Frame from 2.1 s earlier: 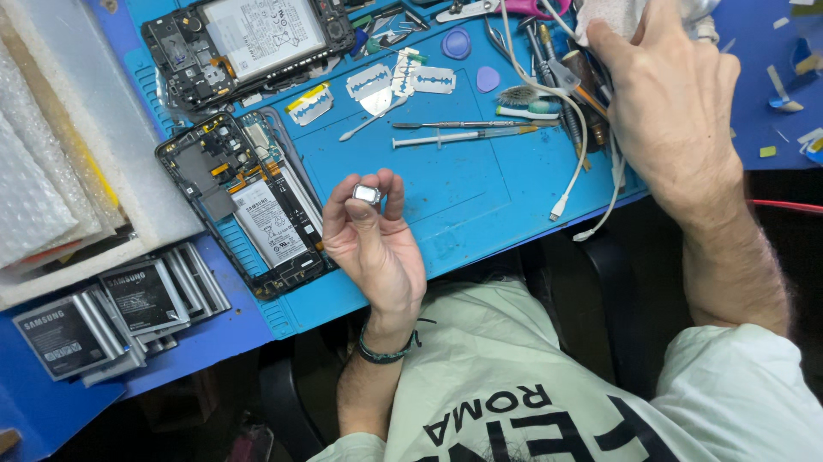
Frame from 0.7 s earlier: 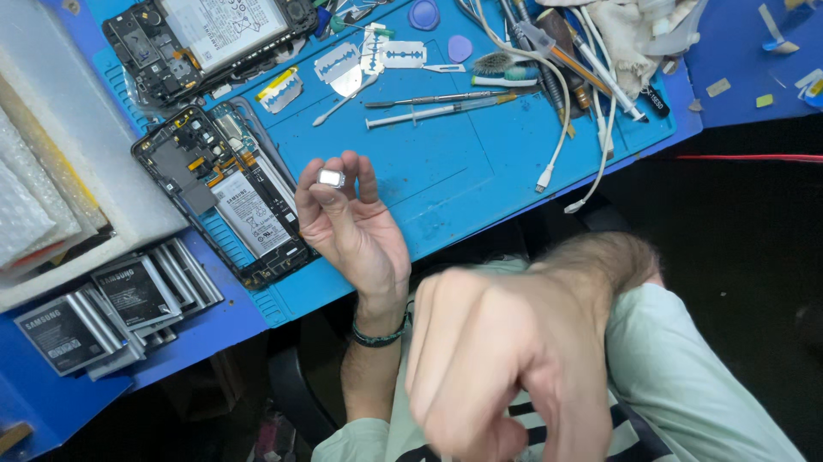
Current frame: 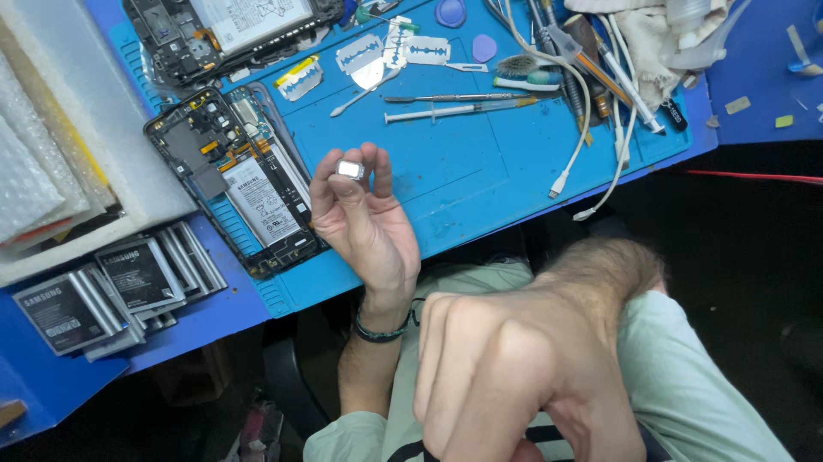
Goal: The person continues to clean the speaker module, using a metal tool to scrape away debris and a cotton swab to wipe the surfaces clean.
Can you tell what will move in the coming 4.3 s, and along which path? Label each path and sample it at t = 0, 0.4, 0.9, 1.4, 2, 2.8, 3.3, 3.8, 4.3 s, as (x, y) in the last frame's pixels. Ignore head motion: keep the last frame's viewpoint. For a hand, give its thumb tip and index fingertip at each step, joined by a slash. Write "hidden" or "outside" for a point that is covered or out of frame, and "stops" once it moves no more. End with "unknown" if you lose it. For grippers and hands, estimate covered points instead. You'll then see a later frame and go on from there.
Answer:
small silver speaker module: (348, 169) (349, 174) (351, 176) (351, 176) (354, 175) (353, 169) (372, 176) (365, 179) (364, 178)
thin syringe with orange needle hub: (453, 110) (453, 110) (453, 110) (453, 110) (453, 110) (587, 143) (487, 186) (466, 188) (461, 189)
left hand: (338, 183)/(339, 158) (340, 187)/(336, 161) (337, 188)/(337, 165) (338, 188)/(338, 165) (342, 185)/(340, 163) (344, 182)/(340, 154) (358, 189)/(365, 162) (354, 189)/(356, 164) (355, 186)/(355, 164)
right hand: outside/(537, 436) (518, 151)/(532, 155) (656, 57)/(657, 53) (585, 82)/(594, 78) (528, 105)/(529, 102) (532, 146)/(555, 133) (412, 183)/(445, 166) (392, 188)/(425, 170) (386, 188)/(418, 168)

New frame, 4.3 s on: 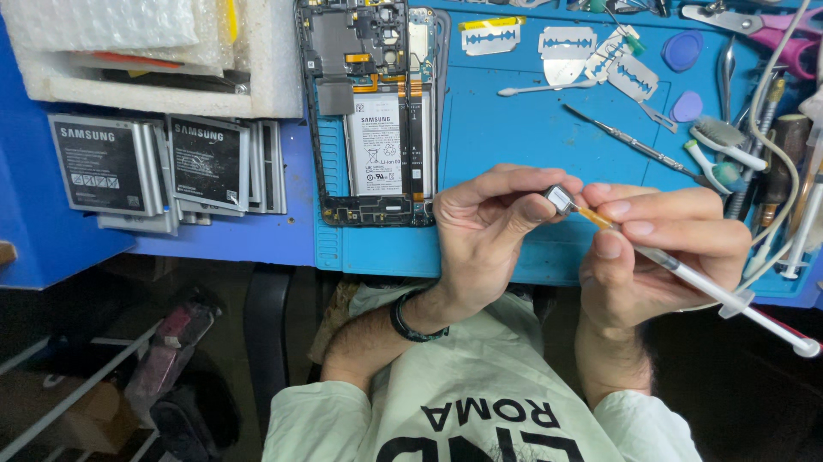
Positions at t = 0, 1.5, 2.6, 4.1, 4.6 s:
small silver speaker module: (559, 198) (561, 199) (561, 198) (549, 174) (598, 203)
thin syringe with orange needle hub: (694, 277) (691, 276) (697, 272) outside (741, 323)
left hand: (546, 202)/(554, 177) (542, 203)/(553, 179) (540, 203)/(555, 176) (537, 185)/(533, 143) (591, 223)/(585, 200)
right hand: (614, 235)/(643, 226) (610, 233)/(640, 228) (615, 233)/(643, 225) (759, 241)/(766, 233) (708, 256)/(709, 238)

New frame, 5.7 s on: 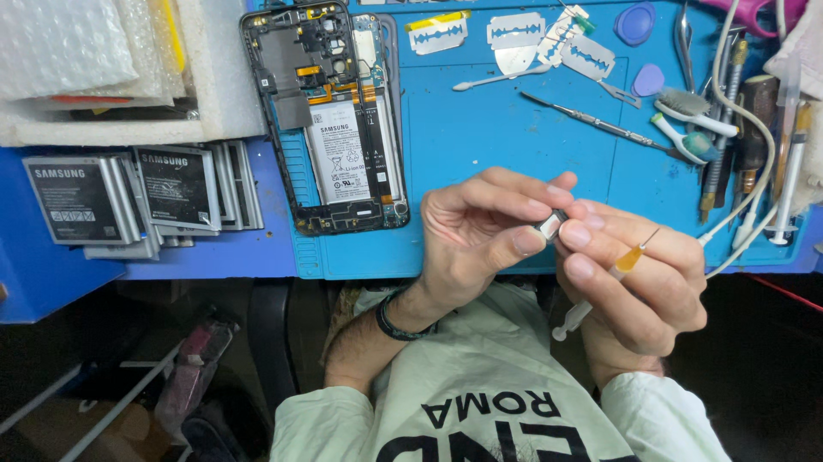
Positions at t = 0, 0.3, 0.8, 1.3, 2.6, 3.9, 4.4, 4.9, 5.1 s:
small silver speaker module: (550, 226) (550, 226) (531, 202) (527, 194) stops
thin syringe with orange needle hub: (597, 295) (618, 298) (709, 257) (668, 297) (661, 294) (656, 297) stops
left hand: (537, 235)/(536, 216) (531, 234)/(535, 217) (513, 211)/(516, 194) stops
right hand: (555, 240)/(585, 260) (583, 255)/(610, 262) (655, 238)/(661, 210) (580, 239)/(615, 234) (568, 236)/(600, 234) (565, 240)/(603, 239) (565, 240)/(589, 238) (563, 241)/(590, 240) (568, 242)/(603, 241)

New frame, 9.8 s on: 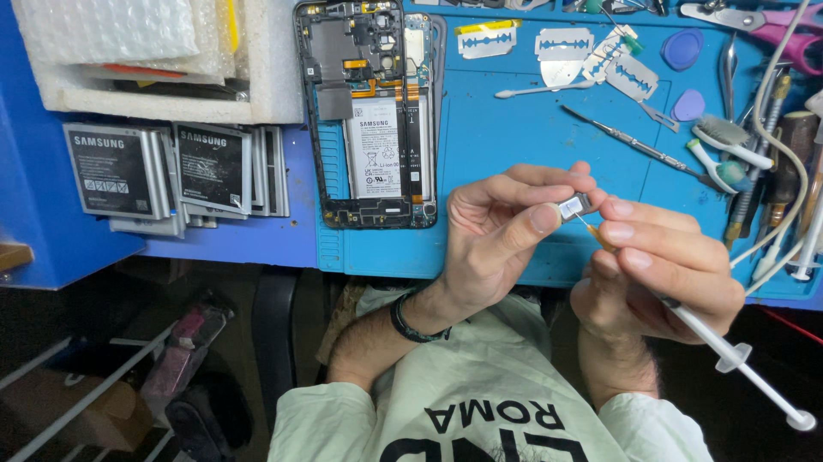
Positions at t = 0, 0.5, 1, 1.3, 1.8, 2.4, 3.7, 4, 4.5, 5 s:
small silver speaker module: (574, 205) (572, 206) (573, 205) (572, 204) (572, 204) (574, 204) (565, 194) (558, 196) (575, 200) (566, 202)
thin syringe with orange needle hub: (697, 323) (694, 323) (695, 322) (695, 322) (698, 322) (697, 321) outside outside outside outside
left hand: (552, 215)/(559, 200) (550, 214)/(560, 199) (550, 215)/(559, 198) (550, 214)/(558, 198) (550, 213)/(559, 198) (550, 213)/(559, 196) (541, 201)/(553, 183) (536, 206)/(547, 189) (555, 208)/(565, 191) (545, 213)/(554, 195)
right hand: (608, 259)/(637, 259) (604, 258)/(629, 258) (604, 262)/(633, 260) (605, 257)/(635, 258) (606, 258)/(635, 258) (604, 256)/(633, 257) outside outside outside (610, 128)/(602, 117)

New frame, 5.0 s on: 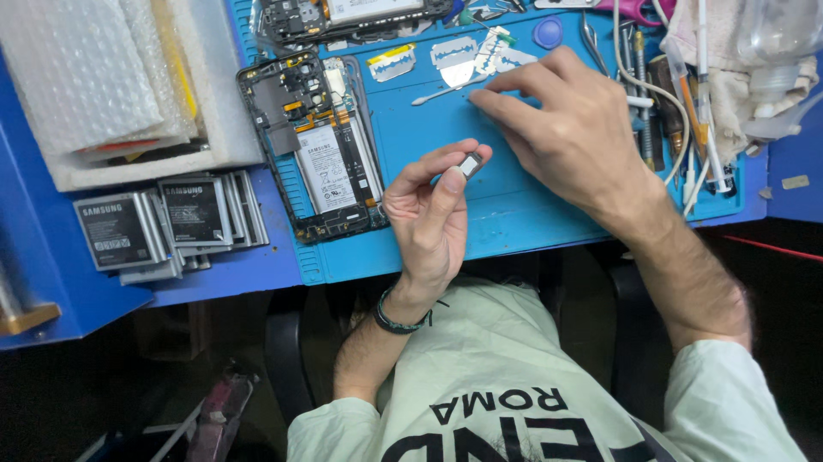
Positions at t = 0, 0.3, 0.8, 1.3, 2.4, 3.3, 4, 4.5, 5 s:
small silver speaker module: (469, 164) (459, 178) (455, 173) (456, 160) (464, 159) (464, 158) (467, 159) (466, 159) (460, 156)
white cotton swab: (449, 90) (449, 88) (530, 82) (585, 171) (552, 168) (540, 175) stops
left hand: (456, 177)/(458, 160) (445, 191)/(446, 174) (443, 188)/(441, 171) (443, 176)/(445, 159) (451, 173)/(452, 159) stops
right hand: (489, 100)/(479, 94) (455, 76)/(443, 81) (507, 57)/(500, 64) (550, 149)/(573, 156) (507, 158)/(532, 152) (495, 163)/(524, 158) (492, 163)/(520, 156) (492, 165)/(524, 160) (495, 157)/(521, 159)

